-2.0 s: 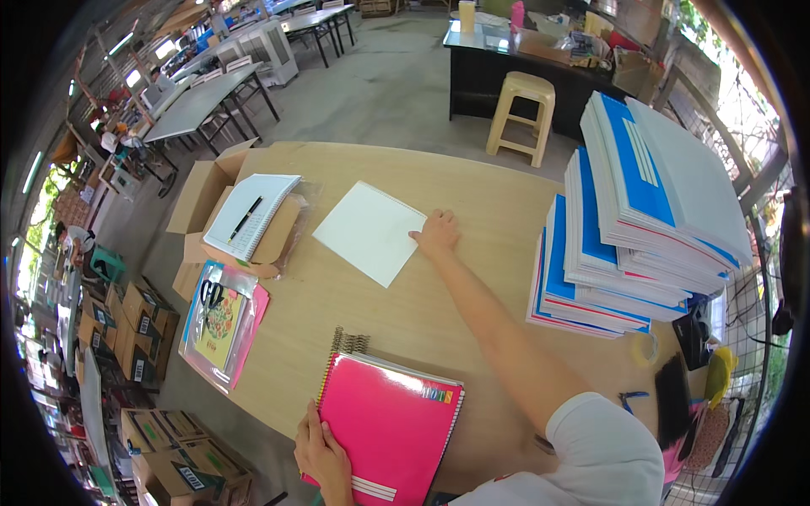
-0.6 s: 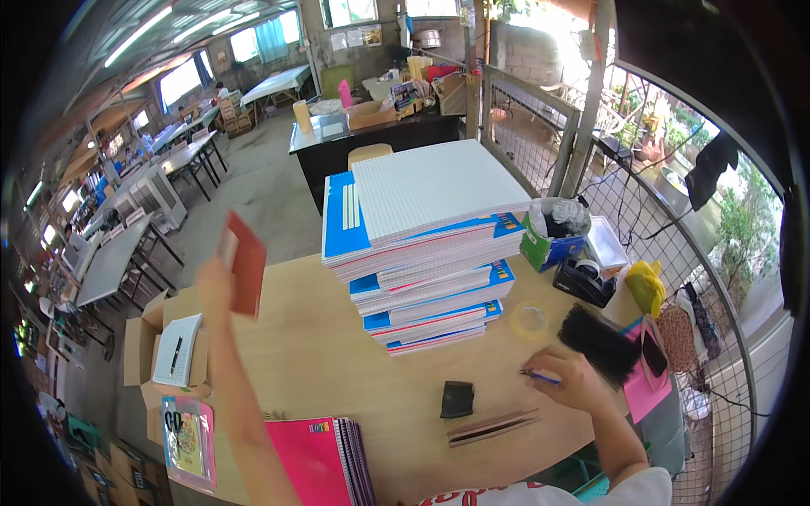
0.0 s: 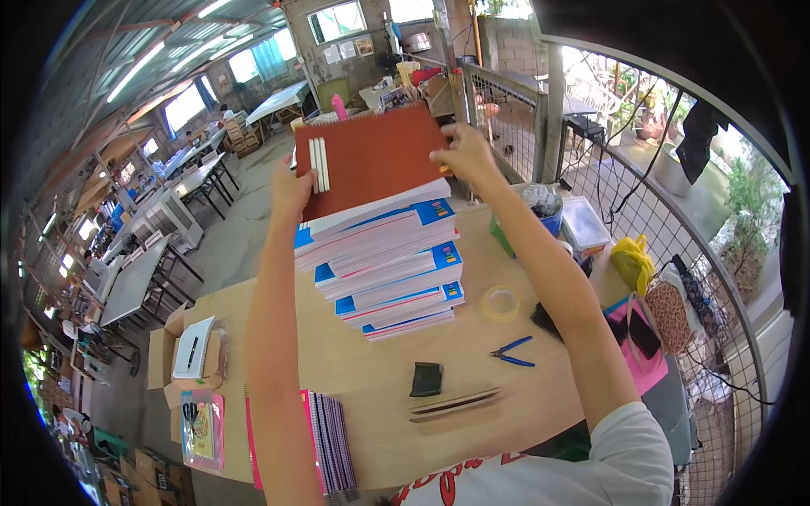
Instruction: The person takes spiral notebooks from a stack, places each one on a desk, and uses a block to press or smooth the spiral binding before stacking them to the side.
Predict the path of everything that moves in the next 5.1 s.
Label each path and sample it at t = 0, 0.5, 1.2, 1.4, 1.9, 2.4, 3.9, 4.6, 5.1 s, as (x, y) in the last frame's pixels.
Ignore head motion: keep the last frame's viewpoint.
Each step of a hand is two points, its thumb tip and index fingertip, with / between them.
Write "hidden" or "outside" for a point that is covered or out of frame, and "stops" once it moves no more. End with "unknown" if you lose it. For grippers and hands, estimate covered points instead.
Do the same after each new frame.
red-brown notebook: (373, 158) (371, 186) (375, 171) (360, 183) (330, 157) (406, 348) (449, 407) (452, 412) (453, 414)
roll of masking tape: (501, 304) (501, 304) (512, 241) (503, 182) (407, 176) stops
left hand: (317, 168)/(301, 151) (435, 205)/(453, 181) (433, 195)/(453, 173) (406, 164)/(418, 124) (367, 172)/(354, 122) (372, 379)/(342, 361) (487, 395)/(493, 381) (499, 410)/(506, 400) (498, 416)/(508, 408)
right hand: (433, 154)/(444, 134) (483, 244)/(482, 232) (512, 262)/(519, 251) (504, 213)/(509, 198) (378, 142)/(384, 131) (461, 342)/(458, 313) (562, 335)/(566, 326) (544, 378)/(531, 375) (532, 404)/(528, 402)

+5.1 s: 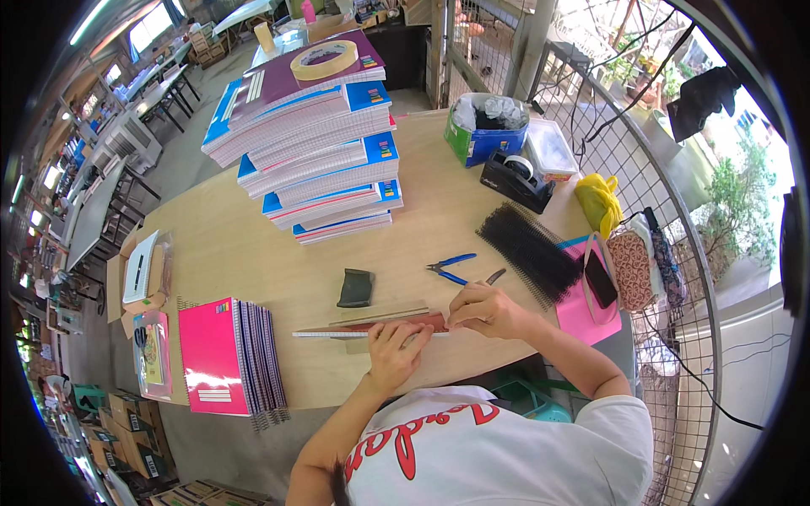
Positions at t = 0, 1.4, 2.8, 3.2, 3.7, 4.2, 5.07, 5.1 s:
dark green block: (356, 288) (354, 287) (458, 300) (455, 306) (443, 293) (424, 305) (398, 291) (394, 292)
black spiral coil: (478, 288) (468, 320) (488, 308) (475, 314) (456, 308) (439, 323) (427, 316) (424, 317)
left hand: (421, 338)/(431, 331) (441, 329)/(440, 317) (429, 323)/(423, 318) (430, 326)/(423, 319) (425, 322)/(408, 306) (413, 326)/(390, 302) (380, 324)/(353, 306) (379, 324)/(352, 306)
right hand: (458, 330)/(453, 327) (369, 292)/(356, 265) (471, 299)/(450, 291) (470, 303)/(449, 306) (452, 308)/(442, 295) (437, 312)/(422, 302) (404, 312)/(396, 287) (403, 313)/(393, 295)

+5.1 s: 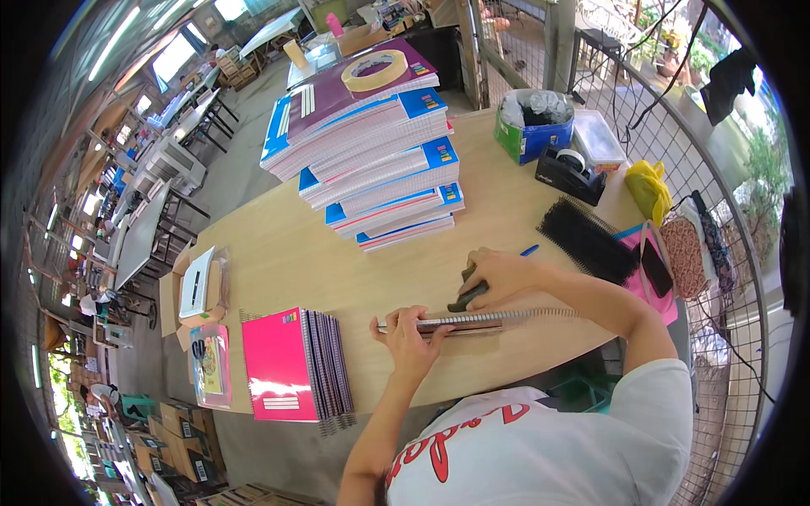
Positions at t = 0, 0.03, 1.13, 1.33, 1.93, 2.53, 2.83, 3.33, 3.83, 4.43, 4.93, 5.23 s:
red-brown notebook: (439, 326) (439, 327) (443, 329) (441, 331) (441, 330) (452, 325) (452, 326) (455, 319) (404, 324) (274, 367) (284, 372) (284, 354)
blue-handled pliers: (526, 253) (526, 253) (526, 253) (526, 253) (509, 270) (382, 301) (355, 304) (402, 297) (359, 303) (288, 306) (300, 305) (500, 262)
dark green block: (467, 293) (464, 294) (423, 305) (415, 304) (431, 292) stops
black spiral coil: (496, 316) (493, 317) (476, 324) (471, 326) (466, 325) (468, 317) (466, 319) (458, 305) (367, 287) (312, 370) stops
left hand: (450, 326)/(424, 310) (450, 327)/(423, 310) (420, 329)/(388, 311) (407, 333)/(376, 314) (402, 332)/(389, 325) (398, 324)/(382, 308) (397, 324)/(374, 304) (402, 321)/(366, 302) (365, 343)/(324, 333) (232, 356)/(230, 347) (247, 364)/(235, 354) (260, 224)/(246, 206)
right hand: (474, 313)/(464, 289) (474, 315)/(462, 297) (427, 311)/(410, 305) (421, 318)/(405, 312) (504, 284)/(497, 251) (408, 298)/(392, 285) (387, 307)/(377, 306) (422, 312)/(418, 289) (374, 313)/(347, 280) (295, 324)/(294, 299) (314, 319)/(310, 288) (496, 270)/(499, 247)

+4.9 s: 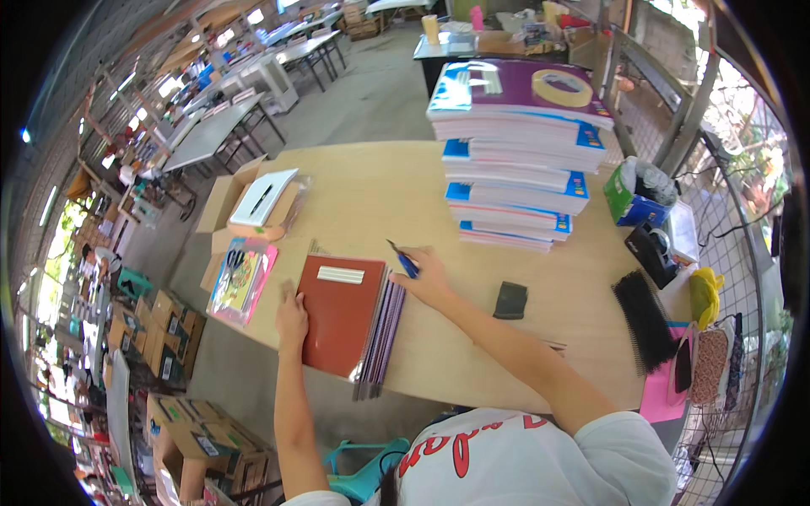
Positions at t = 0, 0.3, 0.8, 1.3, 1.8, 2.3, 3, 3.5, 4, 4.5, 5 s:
blue-handled pliers: (405, 259) (580, 302) (587, 313) stops
roll of masking tape: (562, 87) (562, 87) (569, 90) (566, 76) (581, 67) (594, 58) (559, 90) stops
purple notebook: (537, 89) (537, 89) (539, 87) (540, 90) (547, 88) (550, 85) (525, 57) (522, 146) (465, 300) (463, 297) (493, 309)
left hand: (303, 292)/(294, 276) (413, 165)/(406, 142) (509, 115)/(519, 99) (510, 107)/(522, 101) (514, 110)/(521, 102) (514, 104)/(519, 100) (477, 97)/(478, 81) (439, 207)/(433, 191) (426, 314)/(424, 302) (421, 309)/(418, 298) (445, 316)/(440, 300)
right hand: (404, 278)/(413, 248) (571, 308)/(582, 288) (587, 99)/(588, 79) (571, 85)/(577, 83) (593, 77)/(596, 78) (605, 70)/(604, 74) (579, 23)/(553, 42) (606, 204)/(605, 146) (520, 327)/(526, 318) (514, 324)/(520, 317) (543, 338)/(547, 319)

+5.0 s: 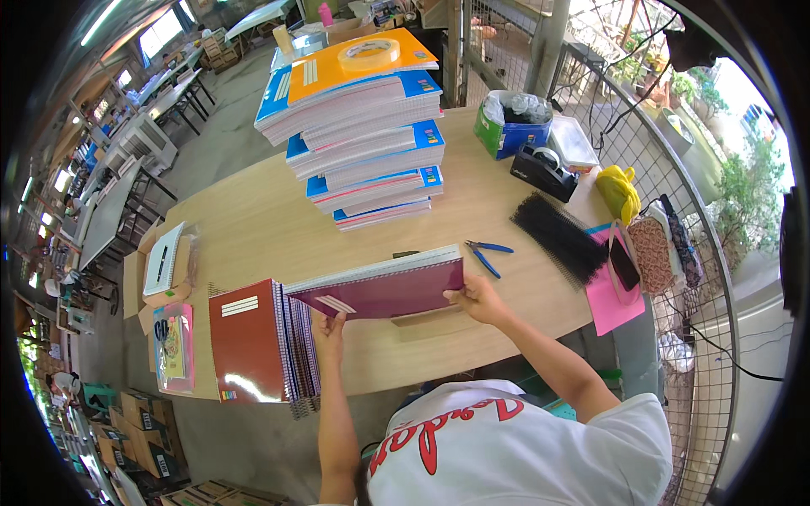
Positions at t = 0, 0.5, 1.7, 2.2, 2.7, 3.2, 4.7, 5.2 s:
purple notebook: (382, 287) (352, 297) (428, 305) (429, 301) (427, 301) (428, 309) (418, 305) (427, 304)
black spiral coil: hidden hidden hidden (551, 281) (542, 294) (534, 274) (529, 292) (526, 303)
left hand: (343, 312)/(333, 299) (326, 321)/(317, 308) (486, 296)/(494, 275) (493, 292)/(492, 282) (501, 287)/(494, 276) (483, 310)/(491, 303) (488, 310)/(492, 299) (504, 313)/(499, 303)
right hand: (442, 295)/(439, 275) (416, 300)/(414, 287) (543, 242)/(545, 232) (537, 240)/(532, 229) (525, 268)/(524, 256) (521, 290)/(510, 281) (492, 265)/(492, 233) (425, 287)/(408, 274)

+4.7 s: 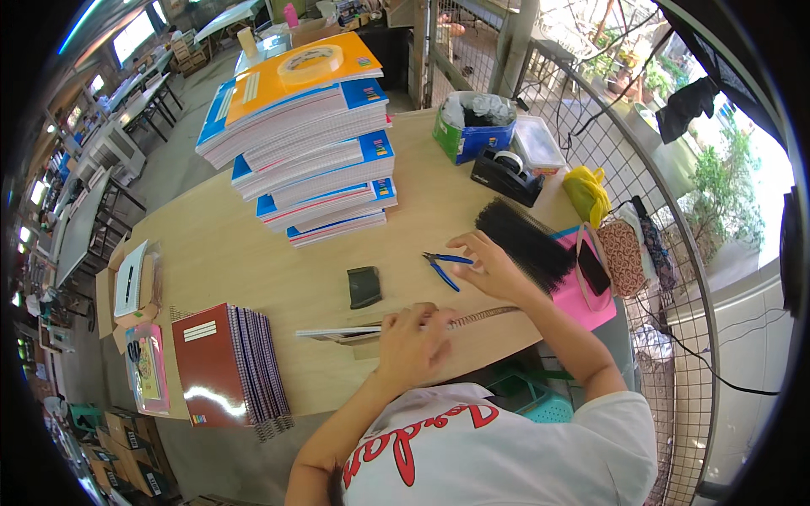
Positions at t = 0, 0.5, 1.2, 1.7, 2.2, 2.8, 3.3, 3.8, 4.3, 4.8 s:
dark green block: (364, 287) (368, 282) (457, 298) (457, 277) (465, 268) (478, 278) (456, 305) (451, 300) (436, 296) (418, 317)
purple notebook: (367, 331) (378, 328) (377, 326) (380, 324) (383, 326) (383, 327) stops
black spiral coil: (485, 314) (484, 323) (489, 307) (472, 299) (493, 300) (490, 317) (486, 310) (479, 314) (465, 318) (457, 330)
left hand: (442, 333)/(444, 323) (460, 334)/(454, 324) (429, 326)/(422, 317) (433, 325)/(419, 304) (446, 323)/(442, 314) (439, 320)/(438, 311) (429, 329)/(427, 321) (420, 330)/(419, 322) (398, 337)/(395, 329) (380, 336)/(372, 329)
right hand: (445, 285)/(445, 251) (380, 305)/(363, 291) (461, 304)/(442, 300) (460, 299)/(445, 290) (464, 282)/(449, 275) (478, 288)/(456, 281) (463, 312)/(442, 305) (456, 306)/(440, 303) (438, 317)/(420, 306) (422, 319)/(407, 308)

